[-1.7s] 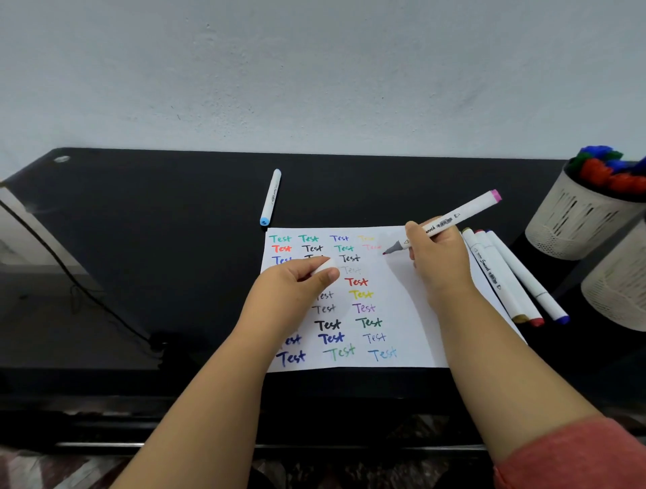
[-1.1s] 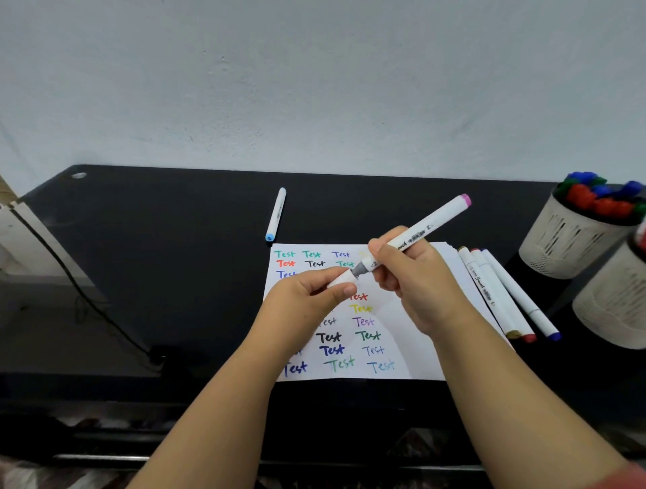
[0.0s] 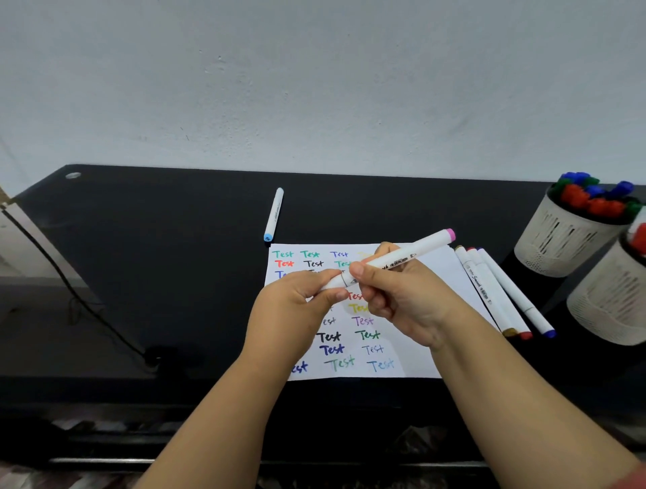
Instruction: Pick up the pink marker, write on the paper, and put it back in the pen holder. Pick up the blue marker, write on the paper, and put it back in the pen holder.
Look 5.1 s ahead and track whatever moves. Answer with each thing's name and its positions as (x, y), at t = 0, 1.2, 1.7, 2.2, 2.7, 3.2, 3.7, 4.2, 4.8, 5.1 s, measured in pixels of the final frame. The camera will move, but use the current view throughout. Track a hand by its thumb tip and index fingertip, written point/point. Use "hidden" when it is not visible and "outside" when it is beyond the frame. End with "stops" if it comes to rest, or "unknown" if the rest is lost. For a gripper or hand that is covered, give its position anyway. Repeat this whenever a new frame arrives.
pink marker: (392, 259) (540, 273) (527, 283) (523, 285) (526, 292) stops
light blue marker: (274, 215) (274, 215) (274, 215) (274, 215) (274, 215) (274, 215) (278, 216) (329, 207) (379, 283) (387, 286)
left hand: (348, 284)/(357, 269) (434, 300)/(407, 261) (436, 306)/(410, 264) (439, 307)/(412, 265) (404, 309)/(386, 273) (311, 297)/(298, 262) (308, 295)/(296, 257) (305, 299)/(291, 261) (337, 306)/(334, 284) (351, 311)/(352, 292)
right hand: (347, 264)/(370, 272) (561, 315)/(547, 267) (549, 318)/(535, 278) (541, 314)/(523, 281) (495, 285)/(488, 279) (343, 230)/(334, 215) (293, 229)/(265, 221) (327, 208)/(330, 198) (402, 267)/(395, 267) (371, 273)/(365, 288)

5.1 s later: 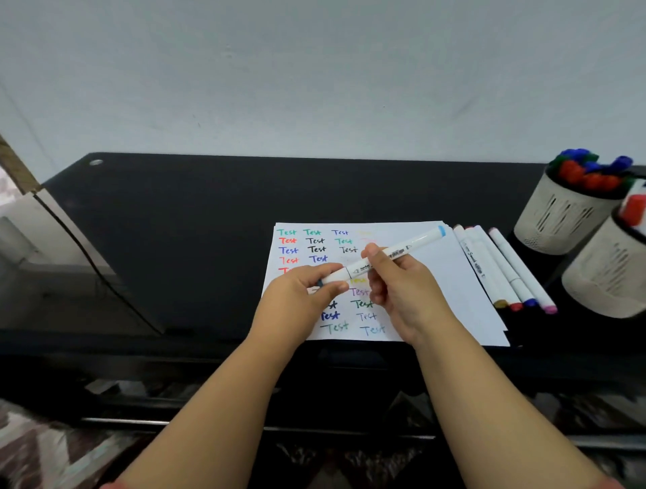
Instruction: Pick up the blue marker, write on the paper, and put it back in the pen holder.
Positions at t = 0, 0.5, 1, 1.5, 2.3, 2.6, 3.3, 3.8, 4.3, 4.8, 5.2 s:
light blue marker: (382, 258) (387, 249) (389, 246) (420, 236) (424, 220) (415, 224) (423, 223) (426, 223) (431, 222) (437, 218) (414, 205)
blue marker's white cap: (334, 277) (337, 278) (340, 273) (319, 269) (317, 247) (321, 244) (321, 247) (322, 247) (324, 248) (325, 248) (330, 242)
left hand: (345, 279)/(347, 262) (343, 278)/(347, 281) (340, 270)/(343, 288) (322, 265)/(321, 280) (326, 242)/(325, 235) (327, 240)/(327, 234) (328, 243)/(327, 237) (328, 243)/(326, 237) (328, 244)/(326, 238) (330, 247)/(330, 239) (338, 243)/(342, 234)
right hand: (365, 245)/(360, 259) (364, 245)/(359, 255) (368, 238)/(363, 248) (409, 220)/(401, 232) (392, 215)/(403, 232) (383, 220)/(394, 236) (394, 222)/(406, 234) (399, 223)/(409, 233) (406, 225)/(415, 233) (404, 215)/(414, 228) (372, 203)/(386, 215)

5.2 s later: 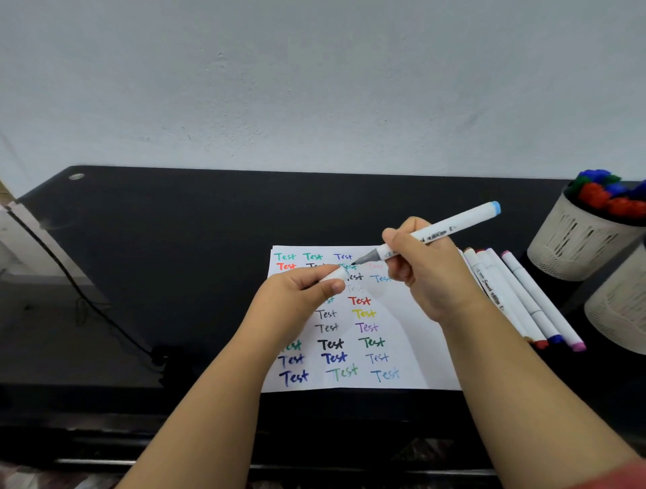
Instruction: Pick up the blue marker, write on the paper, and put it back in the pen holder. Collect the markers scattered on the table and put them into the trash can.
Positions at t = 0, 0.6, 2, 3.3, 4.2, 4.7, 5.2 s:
pink marker: (542, 299) (542, 299) (542, 299) (542, 299) (542, 299) (542, 299) (534, 285)
light blue marker: (429, 234) (392, 249) (365, 261) outside outside outside outside
blue marker's white cap: (336, 275) (333, 275) (318, 277) hidden hidden hidden hidden
left hand: (345, 276)/(349, 266) (346, 278)/(350, 266) (331, 274)/(334, 269) (459, 319)/(436, 280) (458, 315)/(436, 278) stops
right hand: (382, 230)/(400, 245) (350, 256)/(358, 258) (362, 268)/(351, 249) outside outside outside (503, 294)/(536, 269)

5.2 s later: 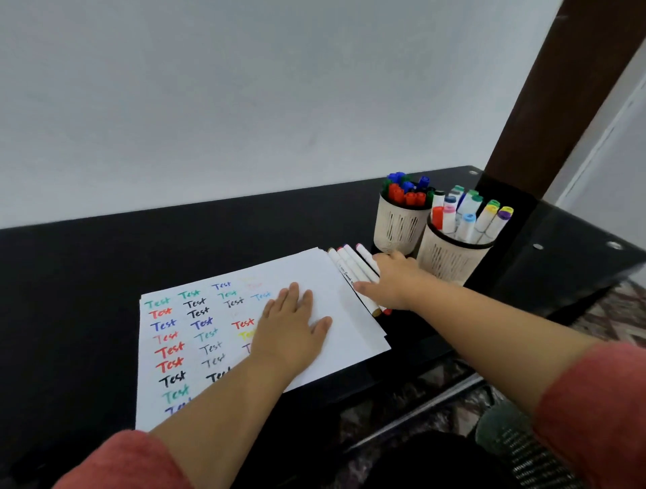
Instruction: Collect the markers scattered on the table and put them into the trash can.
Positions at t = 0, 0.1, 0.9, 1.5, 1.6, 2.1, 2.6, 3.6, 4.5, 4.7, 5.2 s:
bunch of white markers: (359, 273) (357, 272) (370, 281) (381, 285) (390, 291) (550, 345) (572, 453) outside hidden hidden hidden
left hand: (324, 310)/(307, 279) (323, 310)/(305, 279) (323, 312)/(306, 278) (323, 315)/(312, 284) (333, 312)/(323, 283) (484, 372)/(467, 334) (532, 442)/(518, 413) (541, 396)/(521, 364) (263, 339)/(247, 316) (202, 353)/(158, 337) (197, 340)/(153, 339)
right hand: (353, 281)/(374, 255) (348, 285)/(376, 261) (368, 297)/(375, 263) (389, 305)/(385, 288) (399, 311)/(394, 294) (549, 365)/(547, 344) (594, 481)/(574, 446) (570, 390)/(559, 385) (353, 322)/(351, 304) (331, 319)/(345, 283) (337, 305)/(347, 301)

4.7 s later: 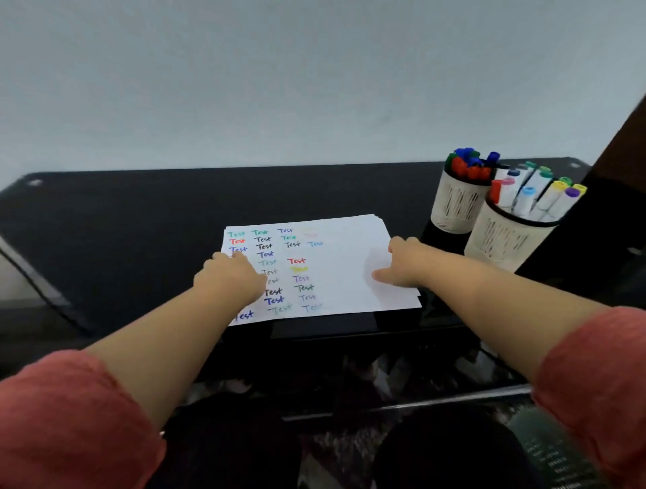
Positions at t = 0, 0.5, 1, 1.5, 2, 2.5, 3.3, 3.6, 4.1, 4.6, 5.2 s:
stack of white paper with test writing: (313, 266) (315, 263) (337, 246) (339, 243) (341, 244) (338, 245) (338, 247) (338, 248) (343, 247) (352, 246) (353, 245)
left hand: (263, 274)/(234, 256) (261, 265)/(231, 258) (280, 248)/(264, 242) (302, 260)/(266, 232) (301, 256)/(271, 231) (303, 283)/(284, 242) (303, 283)/(278, 241) (301, 284)/(277, 242) (303, 282)/(278, 239) (316, 281)/(287, 240) (313, 276)/(286, 239)
right hand: (372, 271)/(393, 245) (381, 262)/(392, 263) (385, 255)/(414, 239) (402, 287)/(408, 233) (390, 232)/(403, 212) (379, 203)/(380, 197) (375, 218)/(389, 198) (374, 226)/(390, 201) (388, 223)/(409, 212) (399, 228)/(413, 216) (398, 229)/(412, 216)

